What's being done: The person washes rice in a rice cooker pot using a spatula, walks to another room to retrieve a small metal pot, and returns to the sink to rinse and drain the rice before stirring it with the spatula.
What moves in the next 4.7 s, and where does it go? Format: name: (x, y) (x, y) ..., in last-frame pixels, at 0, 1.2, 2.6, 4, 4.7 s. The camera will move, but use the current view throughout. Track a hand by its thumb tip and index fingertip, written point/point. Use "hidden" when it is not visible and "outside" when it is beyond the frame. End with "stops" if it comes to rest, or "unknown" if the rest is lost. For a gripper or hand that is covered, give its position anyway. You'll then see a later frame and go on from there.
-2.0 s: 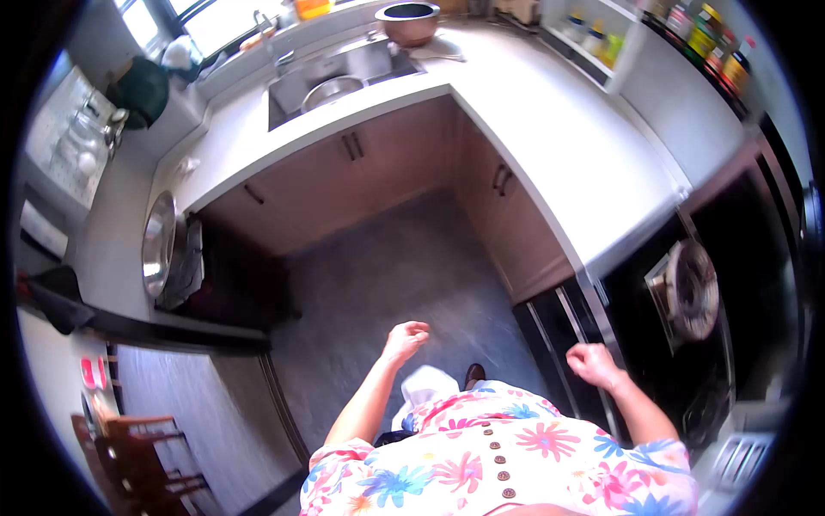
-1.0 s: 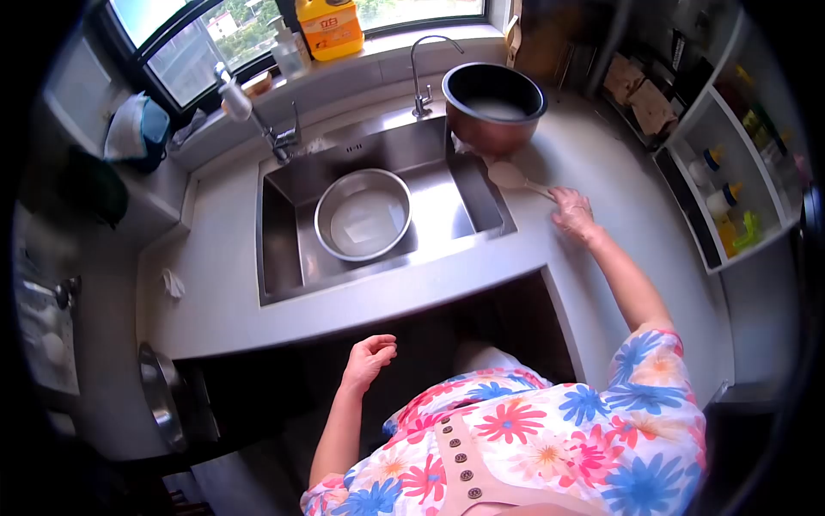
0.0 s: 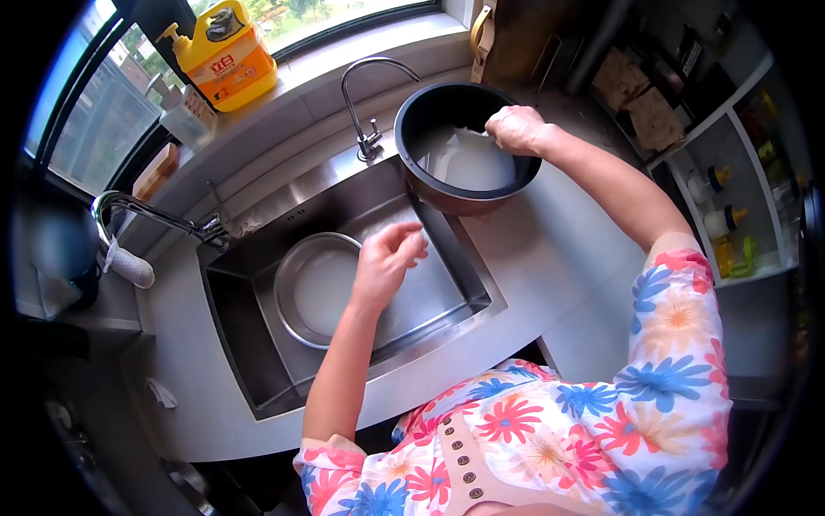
white plastic rice spatula: (478, 137) (479, 149) (484, 180) (478, 181) (487, 153)
left hand: (418, 236)/(422, 228) (434, 183)/(440, 199) stops
right hand: (506, 134)/(499, 136) (510, 144)/(499, 144) (507, 170)/(493, 171) (500, 173)/(483, 173) (513, 145)/(498, 145)

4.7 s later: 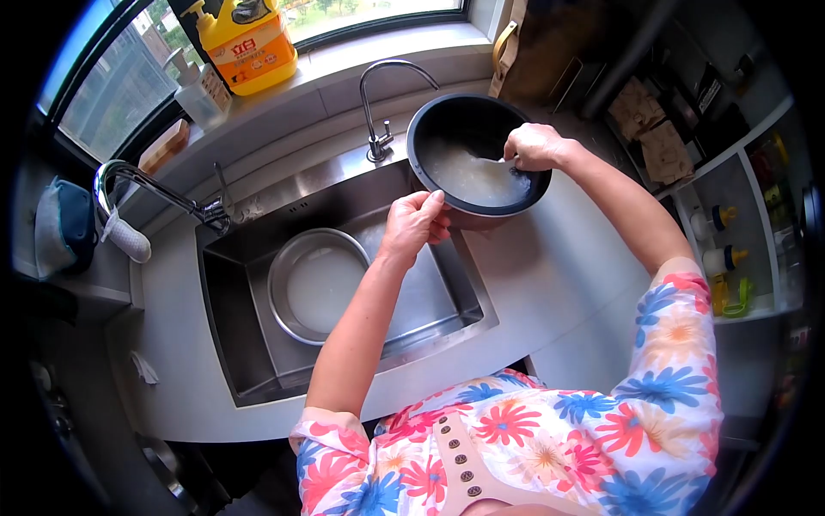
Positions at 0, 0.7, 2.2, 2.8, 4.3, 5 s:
white plastic rice spatula: (498, 165) (485, 159) (515, 276) (516, 271) hidden hidden
left hand: (442, 191)/(448, 208) (441, 191)/(448, 209) (323, 369)/(332, 372) (349, 471)/(355, 468) outside outside
right hand: (525, 160)/(509, 158) (508, 156)/(495, 152) (550, 307)/(540, 292) (541, 298)/(540, 282) outside (161, 504)/(163, 503)

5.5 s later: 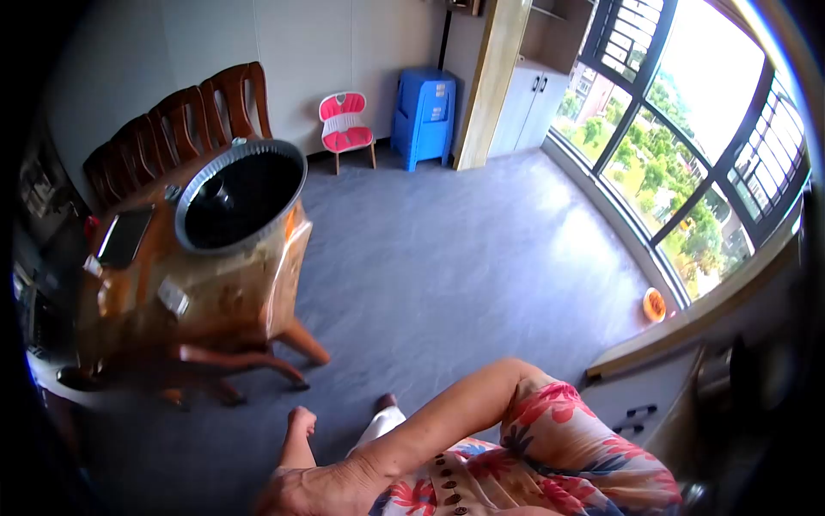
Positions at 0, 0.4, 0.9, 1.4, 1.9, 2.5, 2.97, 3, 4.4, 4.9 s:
left hand: (307, 419)/(309, 424) (399, 257)/(402, 262) (383, 187)/(383, 191) (402, 110)/(403, 113) (351, 113)/(352, 115) (397, 78)/(398, 80) (396, 81)/(396, 83) (396, 81)/(396, 83) (387, 107)/(387, 108) (462, 139)/(460, 142)
right hand: outside (342, 155)/(323, 157) (378, 70)/(370, 75) (394, 51)/(390, 52) outside outside outside outside (434, 128)/(436, 133) (435, 169)/(438, 175)

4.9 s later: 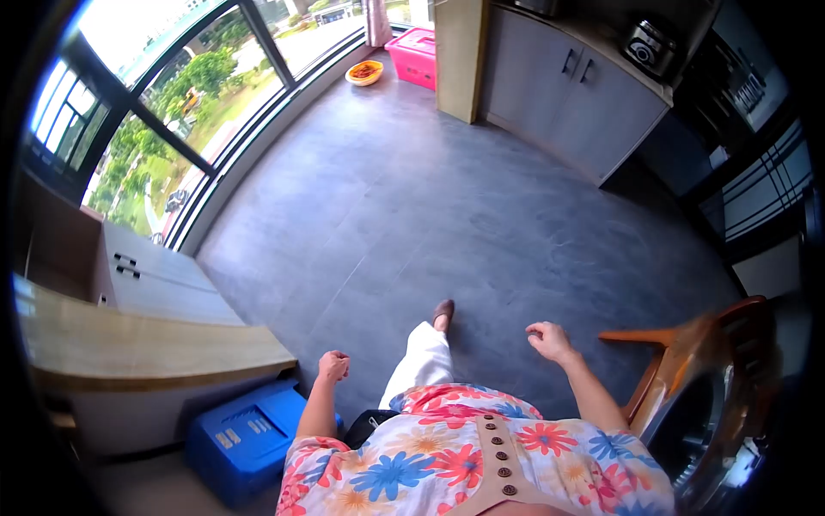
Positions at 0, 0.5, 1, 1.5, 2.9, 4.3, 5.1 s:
left hand: (345, 360)/(348, 360) (454, 207)/(448, 213) (591, 187)/(588, 191) (646, 156)/(644, 158) (676, 84)/(675, 86) outside outside
right hand: (531, 337)/(528, 330) (606, 334)/(605, 333) (665, 290)/(663, 292) (704, 223)/(703, 226) (716, 134)/(715, 136) outside outside

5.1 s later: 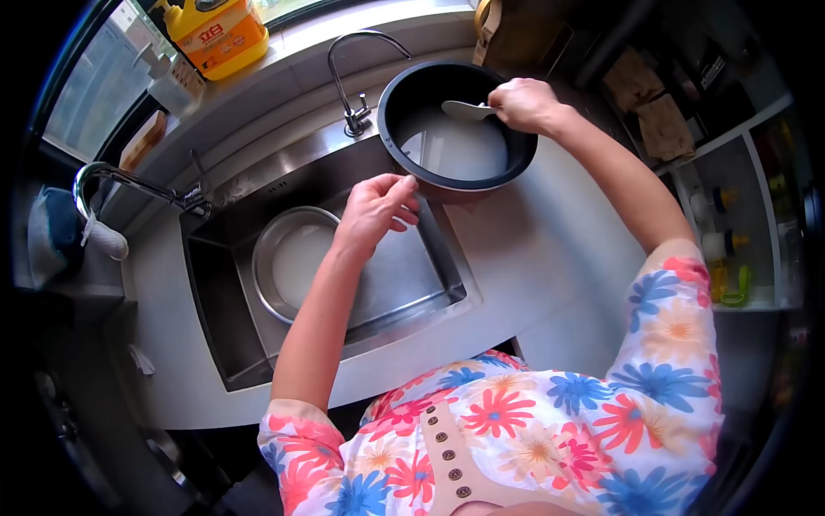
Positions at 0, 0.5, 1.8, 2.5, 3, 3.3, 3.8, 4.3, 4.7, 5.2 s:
white plastic rice spatula: (477, 111) (471, 165) (459, 163) (472, 109) (453, 145) (470, 120) (443, 142) (467, 130) (476, 101) (496, 68)
right hand: (507, 108)/(499, 107) (496, 155)/(492, 158) (484, 153)/(480, 153) (498, 103)/(492, 104) (472, 137)/(474, 146) (492, 119)/(490, 121) (467, 138)/(465, 146) (491, 130)/(487, 133) (523, 114)/(515, 109) (512, 95)/(523, 94)

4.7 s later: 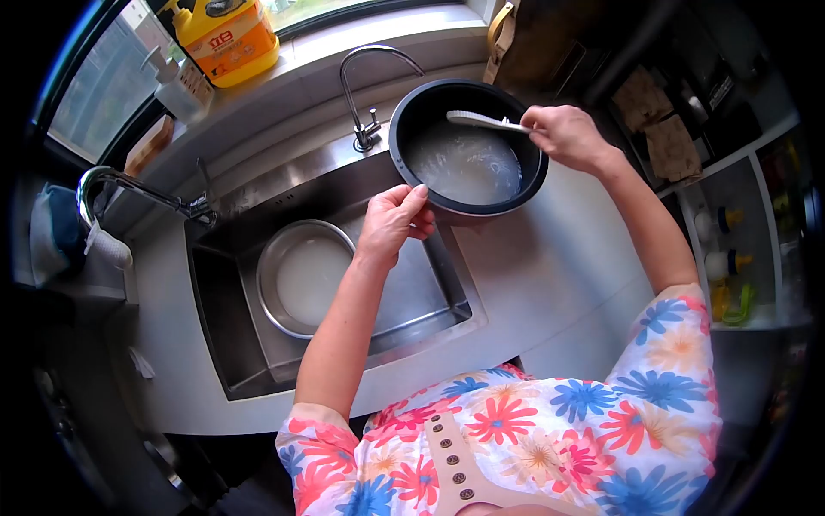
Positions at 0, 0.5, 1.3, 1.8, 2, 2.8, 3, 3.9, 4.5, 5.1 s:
copper-colored rice cooker pot with black interior: (468, 151) (467, 150) (415, 213) (338, 287) (326, 293) (314, 296) (314, 296) (305, 296) (302, 294) (297, 296)
white plastic rice spatula: (489, 123) (508, 88) (482, 102) (334, 167) (300, 177) (266, 185) (265, 183) (244, 190) (239, 189) (232, 190)
left hand: (424, 185)/(428, 205) (424, 186)/(428, 204) (355, 251)/(362, 250) (311, 325)/(320, 326) (306, 332)/(315, 334) (309, 338)/(318, 338) (309, 337)/(317, 337) (309, 339)/(318, 336) (308, 337)/(317, 335) (304, 336)/(313, 340)
right hand: (535, 138)/(527, 132) (524, 116)/(534, 115) (490, 152)/(498, 161) (364, 215)/(382, 220) (331, 221)/(353, 226) (298, 223)/(318, 226) (297, 220)/(318, 223) (274, 226)/(295, 225) (268, 222)/(291, 221) (262, 224)/(284, 221)

